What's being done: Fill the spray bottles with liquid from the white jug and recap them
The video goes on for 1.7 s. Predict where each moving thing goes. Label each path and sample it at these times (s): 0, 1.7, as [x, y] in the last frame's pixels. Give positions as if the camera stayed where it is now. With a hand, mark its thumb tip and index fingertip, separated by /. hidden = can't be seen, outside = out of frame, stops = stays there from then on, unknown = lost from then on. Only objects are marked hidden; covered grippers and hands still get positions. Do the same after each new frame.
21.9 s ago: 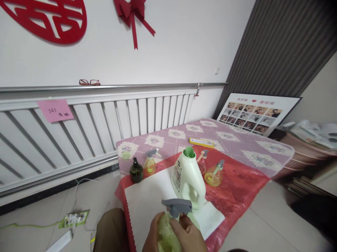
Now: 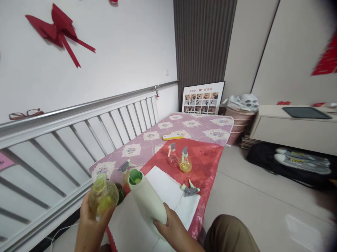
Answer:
white jug with green spout: [147, 200] [142, 206]
right hand: [158, 223]/[153, 211] [181, 200]/[172, 188]

